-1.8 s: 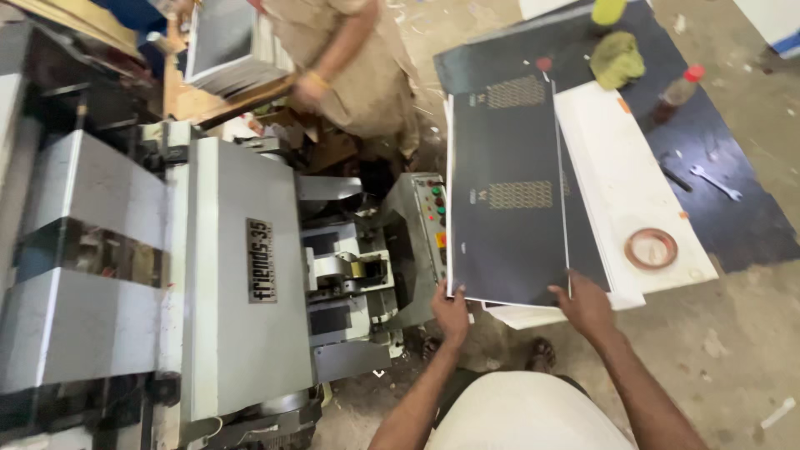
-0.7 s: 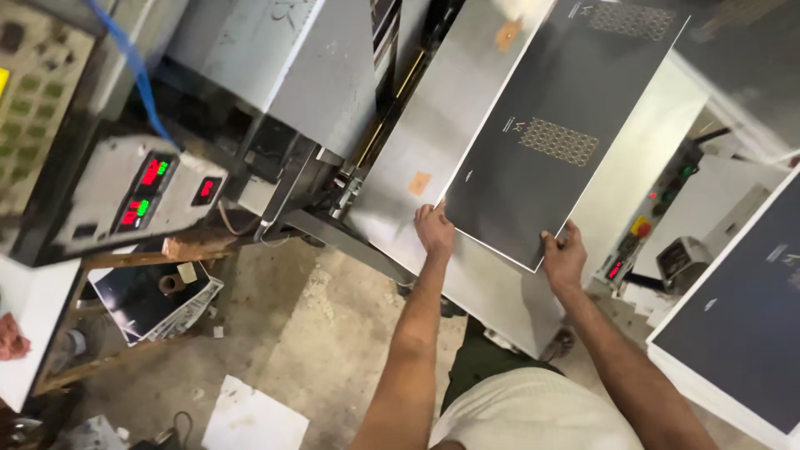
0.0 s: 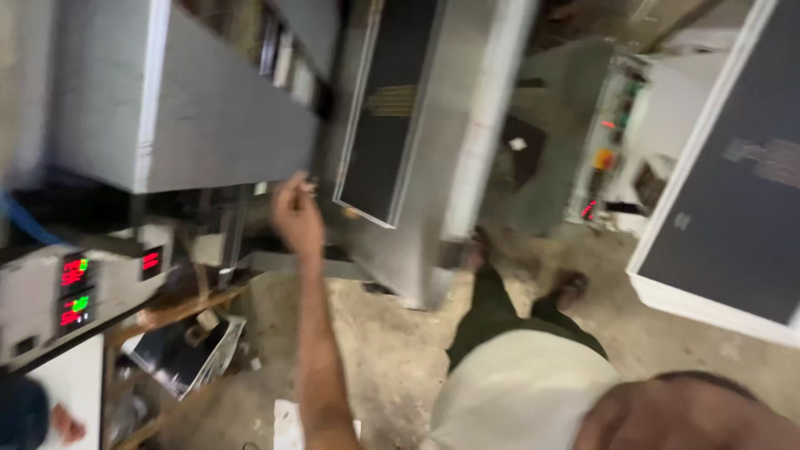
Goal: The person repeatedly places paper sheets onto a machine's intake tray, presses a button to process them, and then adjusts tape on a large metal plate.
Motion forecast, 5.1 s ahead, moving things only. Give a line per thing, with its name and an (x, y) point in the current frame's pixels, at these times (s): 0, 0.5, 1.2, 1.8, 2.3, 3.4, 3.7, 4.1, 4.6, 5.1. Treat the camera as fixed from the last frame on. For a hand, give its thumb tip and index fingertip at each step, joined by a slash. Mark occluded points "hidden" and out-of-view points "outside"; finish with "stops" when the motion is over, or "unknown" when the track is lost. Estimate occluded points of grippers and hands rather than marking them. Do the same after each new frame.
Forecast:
black printed sheet with gold pattern: (738, 175) (756, 166) (773, 162) (490, 80) (437, 100) hidden hidden hidden (601, 12) hidden
black printed sheet with gold pattern: hidden hidden (721, 200) (721, 200) (721, 200) (668, 151) (665, 154) (643, 67) (503, 80) (447, 100)
left hand: (308, 190)/(309, 183) (584, 246)/(574, 232) (651, 225)/(641, 190) (401, 200)/(397, 187) (369, 207)/(367, 197) (606, 266)/(584, 236) (623, 273)/(617, 243) (557, 200)/(543, 162) (398, 200)/(398, 189) (358, 212)/(354, 206)
right hand: (613, 350)/(561, 347) (703, 298)/(744, 286) (741, 268)/(734, 253) (512, 199)/(539, 175) (457, 203)/(467, 194) (671, 290)/(695, 280) (697, 290)/(713, 282) (710, 270)/(716, 229) (494, 194)/(510, 173) (444, 201)/(453, 183)

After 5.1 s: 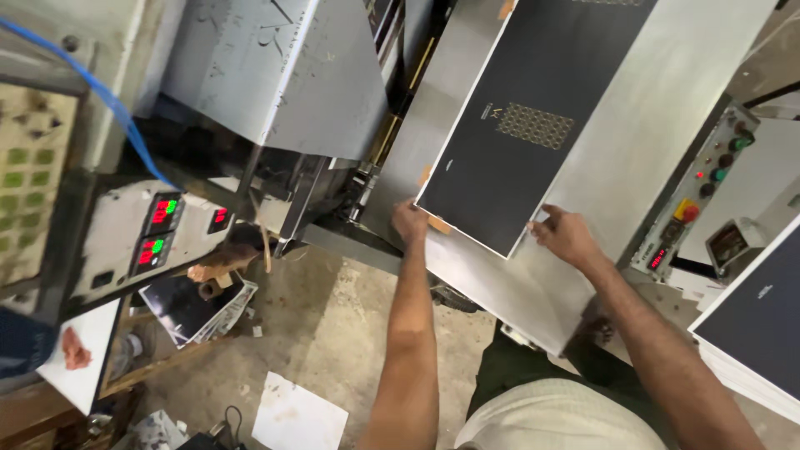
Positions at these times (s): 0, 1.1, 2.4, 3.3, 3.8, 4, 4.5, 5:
black printed sheet with gold pattern: (762, 306) outside (564, 115) hidden hidden hidden (448, 141) hidden
black printed sheet with gold pattern: hidden hidden (764, 296) outside outside outside outside (523, 93)
left hand: (418, 204)/(416, 197) (672, 321)/(667, 301) (453, 202)/(453, 189) (615, 239)/(610, 225) (683, 313)/(680, 282) (736, 285)/(740, 254) (527, 203)/(527, 180) (443, 196)/(442, 179)
right hand: (530, 223)/(542, 206) (754, 382)/(772, 377) (554, 224)/(567, 216) (765, 359)/outside (775, 368)/(790, 369) outside (708, 253)/(738, 227) (546, 210)/(557, 196)

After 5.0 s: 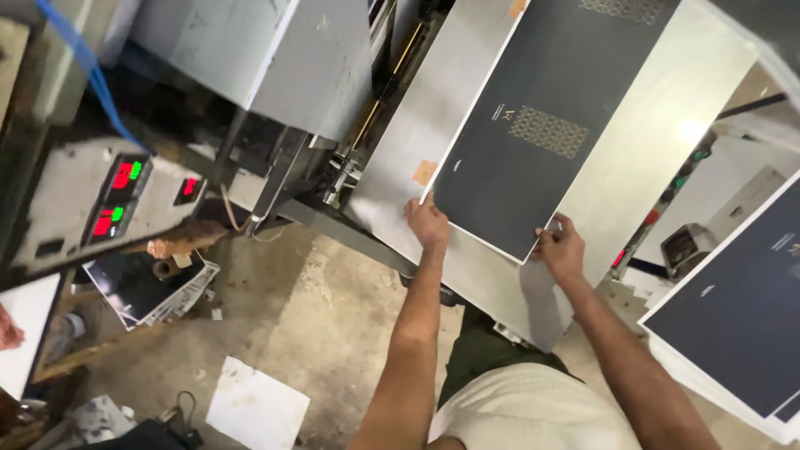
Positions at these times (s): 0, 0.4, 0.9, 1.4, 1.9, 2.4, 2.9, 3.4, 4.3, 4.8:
black printed sheet with gold pattern: (548, 119) (678, 91) (678, 91) (678, 91) (678, 91) (678, 91) hidden hidden hidden hidden
black printed sheet with gold pattern: (738, 300) (738, 300) outside outside outside (609, 123) (524, 113) (481, 82) stops
black printed sheet with gold pattern: hidden hidden hidden hidden (771, 381) (771, 381) (771, 381) (771, 381) outside (721, 141)
left hand: (433, 209)/(432, 192) (415, 194)/(410, 186) (567, 233)/(568, 223) (619, 322)/(613, 288) (740, 307)/(751, 264) (469, 204)/(471, 190) (414, 198)/(415, 188) (408, 167)/(412, 158) (697, 280)/(704, 255) (514, 194)/(511, 168)
right hand: (539, 231)/(550, 216) (561, 226)/(574, 213) (744, 386)/(787, 397) (712, 383)/(730, 378) outside/(786, 355) (595, 228)/(621, 209) (522, 213)/(534, 201) (724, 315)/(770, 310) (750, 366)/(750, 358) (699, 255)/(710, 229)

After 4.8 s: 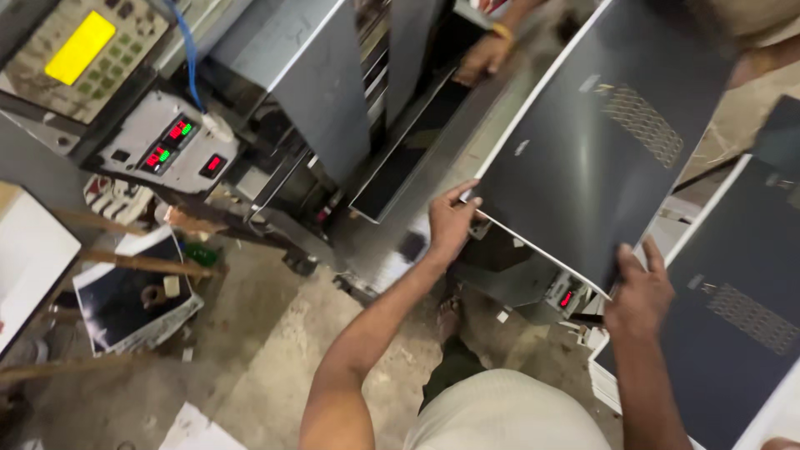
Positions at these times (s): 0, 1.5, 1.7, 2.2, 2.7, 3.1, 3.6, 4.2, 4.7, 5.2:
black printed sheet with gold pattern: (606, 138) hidden hidden hidden (423, 134) (423, 134) hidden hidden hidden hidden
black printed sheet with gold pattern: (731, 306) (731, 306) (730, 272) (747, 259) (613, 127) (523, 130) (500, 124) hidden hidden hidden
black printed sheet with gold pattern: hidden hidden hidden (692, 287) (692, 287) (692, 287) (692, 287) (722, 279) (747, 267) (637, 145)
left hand: (479, 201)/(477, 180) (546, 254)/(544, 240) (603, 319)/(584, 289) (637, 287)/(639, 259) (487, 192)/(488, 174) (430, 205)/(432, 193) (401, 195)/(399, 189) (596, 311)/(572, 282) (628, 314)/(629, 295) (526, 200)/(530, 174)
right hand: (625, 250)/(636, 233) (717, 379)/(738, 382) (651, 371)/(693, 375) (714, 364)/(720, 361) (629, 234)/(648, 221) (512, 219)/(530, 209) (519, 208)/(528, 198) (664, 367)/(697, 375) (716, 368)/(735, 387) (639, 272)/(660, 240)

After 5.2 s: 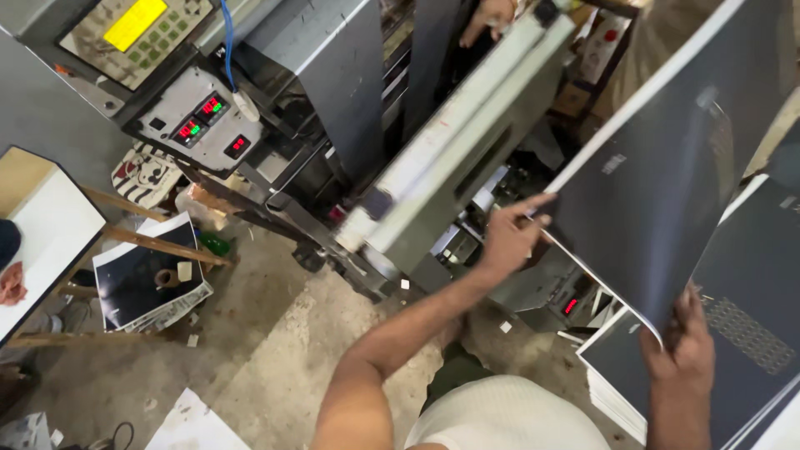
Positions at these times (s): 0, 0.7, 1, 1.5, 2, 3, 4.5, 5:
black printed sheet with gold pattern: (669, 175) (525, 153) (527, 164) hidden hidden (489, 120) hidden hidden
black printed sheet with gold pattern: (738, 319) (738, 319) (738, 319) (738, 292) (740, 300) (578, 138) hidden hidden
black printed sheet with gold pattern: hidden hidden hidden hidden hidden (688, 303) (743, 297) (734, 285)
left hand: (547, 222)/(553, 196) (431, 216)/(432, 203) (419, 213)/(417, 205) (489, 196)/(494, 191) (588, 340)/(590, 311) (465, 199)/(465, 185) (599, 335)/(582, 299) (610, 307)/(616, 287)
right hand: (664, 308)/(687, 277) (514, 234)/(525, 228) (513, 224)/(523, 221) (676, 370)/(717, 382) (656, 389)/(675, 393) (565, 232)/(590, 223) (645, 384)/(678, 392) (678, 384)/(718, 398)

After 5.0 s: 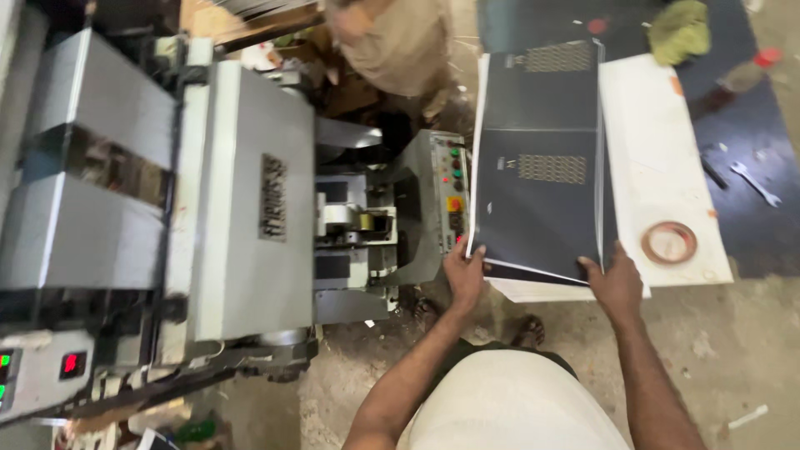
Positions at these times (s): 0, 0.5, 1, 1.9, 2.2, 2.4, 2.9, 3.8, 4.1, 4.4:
black printed sheet with gold pattern: (538, 162) (351, 146) (339, 172) hidden hidden hidden hidden hidden hidden hidden
black printed sheet with gold pattern: hidden (530, 200) (530, 200) (523, 162) (553, 160) (550, 162) (509, 165) (265, 178) (204, 169) (204, 169)
left hand: (482, 249)/(474, 229) (328, 244)/(316, 226) (326, 271)/(320, 260) (328, 239)/(326, 231) (498, 264)/(485, 251) (485, 268)/(466, 248) (459, 221)/(450, 199) (320, 272)/(315, 263) (308, 270)/(304, 269) (240, 240)/(240, 231)
right hand: (584, 260)/(619, 245) (449, 212)/(454, 190) (389, 242)/(398, 226) (543, 258)/(572, 241) (554, 283)/(577, 265) (553, 275)/(569, 260) (580, 232)/(590, 222) (382, 237)/(386, 228) (340, 247)/(336, 230) (380, 284)/(375, 263)

